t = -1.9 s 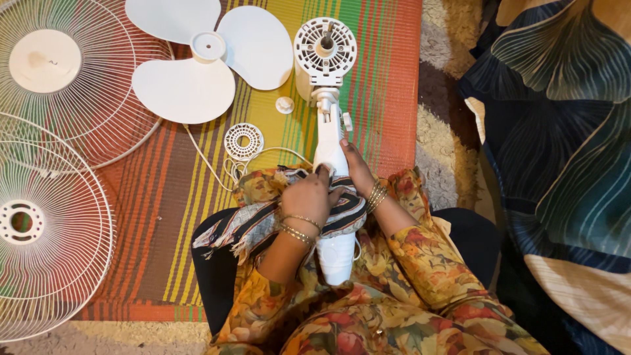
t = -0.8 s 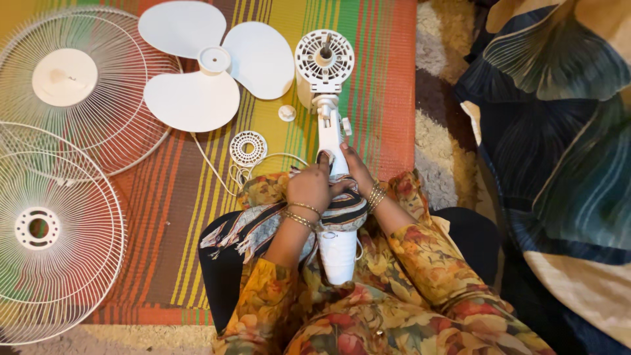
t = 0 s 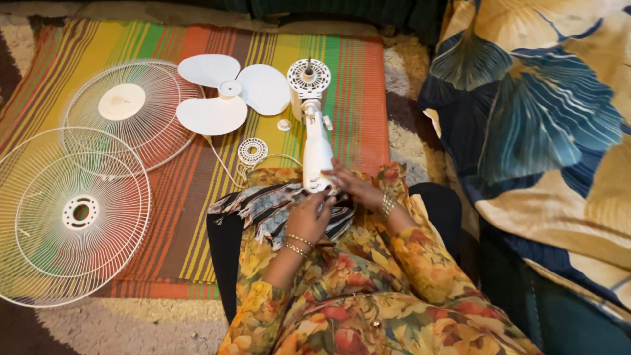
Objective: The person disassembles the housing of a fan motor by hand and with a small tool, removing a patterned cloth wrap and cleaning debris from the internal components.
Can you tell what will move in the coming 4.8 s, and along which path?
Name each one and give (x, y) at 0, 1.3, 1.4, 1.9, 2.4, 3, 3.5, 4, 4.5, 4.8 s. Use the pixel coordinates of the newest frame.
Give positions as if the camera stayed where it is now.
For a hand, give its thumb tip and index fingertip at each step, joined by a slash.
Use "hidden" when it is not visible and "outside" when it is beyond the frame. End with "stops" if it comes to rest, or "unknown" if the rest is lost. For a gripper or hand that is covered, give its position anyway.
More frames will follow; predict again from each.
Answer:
white fan motor with control column: (315, 143) (318, 145) (318, 148) (313, 141) (314, 127) (317, 128) (314, 129) (315, 128) (315, 132) (314, 137)
striped patterned cloth: (276, 209) (283, 210) (281, 211) (280, 205) (307, 173) (318, 158) (325, 160) (335, 159) (331, 174) (333, 174)
left hand: (334, 200)/(328, 194) (336, 222)/(332, 220) (335, 215)/(332, 220) (322, 194)/(327, 194) (307, 172)/(319, 175) (316, 176)/(313, 172) (300, 177)/(312, 178) (310, 174)/(323, 174) (298, 164)/(316, 173) (306, 168)/(321, 175)
right hand: (335, 183)/(324, 167) (339, 184)/(339, 175) (334, 187)/(336, 181) (324, 187)/(326, 176) (315, 176)/(319, 166) (324, 158)/(323, 153) (332, 162)/(328, 159) (341, 158)/(336, 157) (335, 166)/(332, 165) (336, 167)/(333, 166)

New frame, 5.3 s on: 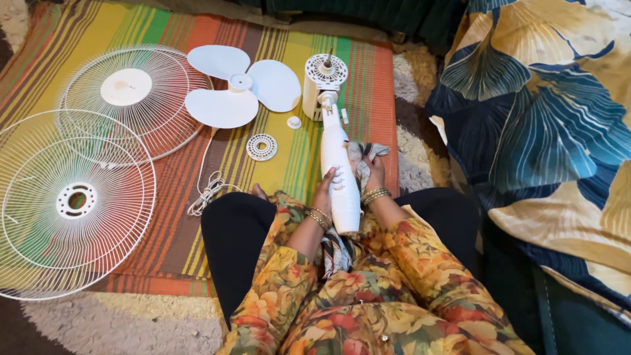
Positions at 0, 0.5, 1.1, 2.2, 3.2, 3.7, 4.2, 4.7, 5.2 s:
white fan motor with control column: (333, 140) (334, 141) (333, 139) (331, 146) (330, 148) (331, 154) (335, 146) (340, 151) (340, 151)
striped patterned cloth: (360, 166) (390, 145) (352, 126) (352, 134) (350, 131) (354, 137) (322, 235) (322, 244) (288, 193)
left hand: (332, 169)/(341, 169) (332, 165)/(337, 175) (338, 152)/(337, 152) (318, 145)/(323, 143) (315, 159)/(328, 159) (316, 160)/(328, 162) (314, 204)/(282, 193) (282, 209)/(268, 202) (205, 173)/(194, 167)
right hand: (362, 151)/(360, 149) (421, 103)/(421, 103) (348, 134)/(350, 134) (334, 148)/(338, 146) (320, 147)/(328, 144) (321, 146)/(328, 143) (332, 153)/(350, 146) (340, 158)/(347, 150) (341, 158)/(347, 153)

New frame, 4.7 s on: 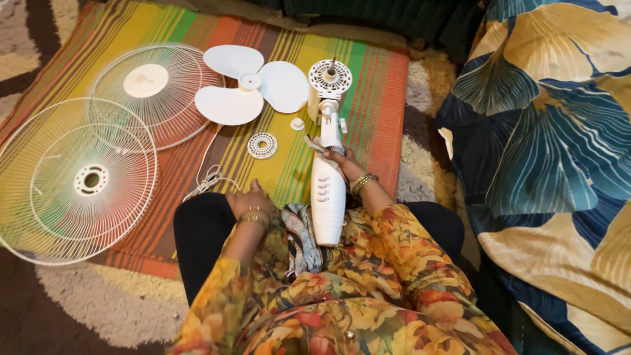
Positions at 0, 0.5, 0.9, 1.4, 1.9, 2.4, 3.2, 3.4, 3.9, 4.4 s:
striped patterned cloth: (301, 237) (273, 182) (269, 162) (271, 147) (267, 147) (267, 148) (267, 149) (267, 143) (267, 140) (268, 135)
left hand: (266, 197)/(254, 189) (194, 154)/(185, 147) (292, 148)/(290, 147) (316, 163)/(326, 165) (313, 155)/(322, 162) (312, 155)/(324, 165) (312, 151)/(324, 159) (313, 150)/(325, 160) (310, 152)/(325, 159) (299, 138)/(323, 147)
right hand: (327, 154)/(339, 147) (328, 155)/(338, 150) (320, 155)/(342, 141) (317, 150)/(337, 134) (333, 151)/(337, 136) (324, 144)/(337, 137) (333, 133)/(339, 138) (343, 124)/(348, 123) (328, 139)/(322, 132) (327, 166)/(317, 158)

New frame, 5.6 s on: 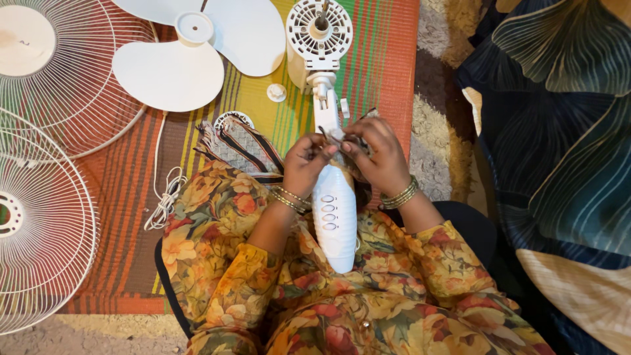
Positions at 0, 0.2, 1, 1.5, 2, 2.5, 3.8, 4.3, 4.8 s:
striped patterned cloth: (251, 151) (253, 150) (390, 152) (410, 151) (376, 147) (368, 166) (368, 148) (371, 149) (385, 171)
left hand: (332, 147)/(328, 143) (317, 140)/(311, 141) (306, 136)/(303, 139) (298, 135)/(293, 124) (338, 153)/(330, 136) (336, 152)/(331, 141) (304, 133)/(316, 122) (303, 129)/(323, 129) (313, 134)/(328, 130)
right hand: (345, 147)/(350, 135) (339, 162)/(347, 141) (453, 144)/(429, 139) (453, 111)/(447, 90) (348, 143)/(329, 125) (362, 152)/(356, 141) (339, 156)/(324, 144) (344, 158)/(325, 138) (351, 188)/(337, 176)

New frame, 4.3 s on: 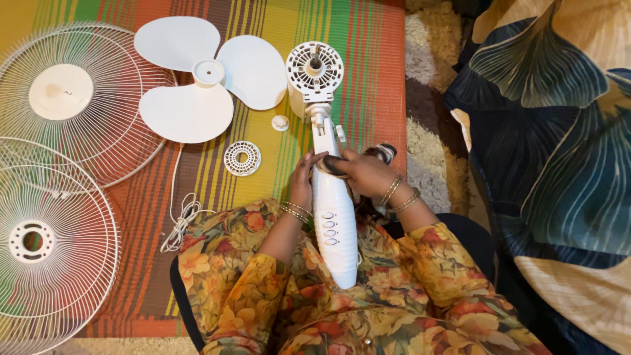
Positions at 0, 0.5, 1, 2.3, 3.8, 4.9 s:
striped patterned cloth: (371, 170) (385, 190) (380, 218) (376, 205) (373, 208) (368, 172)
left hand: (305, 155)/(324, 154) (314, 159)/(329, 155) (315, 162)/(329, 151) (307, 173)/(330, 186) (322, 179)/(304, 167) (328, 178)/(315, 169)
right hand: (345, 179)/(326, 162) (354, 208)/(340, 197) (361, 244)/(346, 228) (363, 233)/(347, 211) (354, 242)/(351, 232) (352, 165)/(339, 146)

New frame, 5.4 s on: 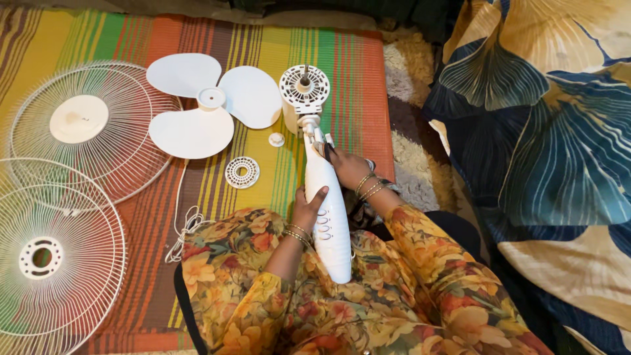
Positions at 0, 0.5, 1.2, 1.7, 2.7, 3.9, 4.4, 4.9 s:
left hand: (326, 189)/(313, 185) (319, 189)/(309, 176) (302, 185)/(301, 177) (298, 183)/(305, 181) (300, 182)/(310, 185) (301, 181)/(308, 184) (307, 185)/(310, 184) (309, 195)/(295, 180)
right hand: (337, 164)/(328, 149) (344, 179)/(322, 155) (352, 222)/(340, 209) (342, 191)/(327, 174) (345, 186)/(333, 177) (339, 183)/(329, 175) (334, 169)/(323, 161) (337, 185)/(321, 177)

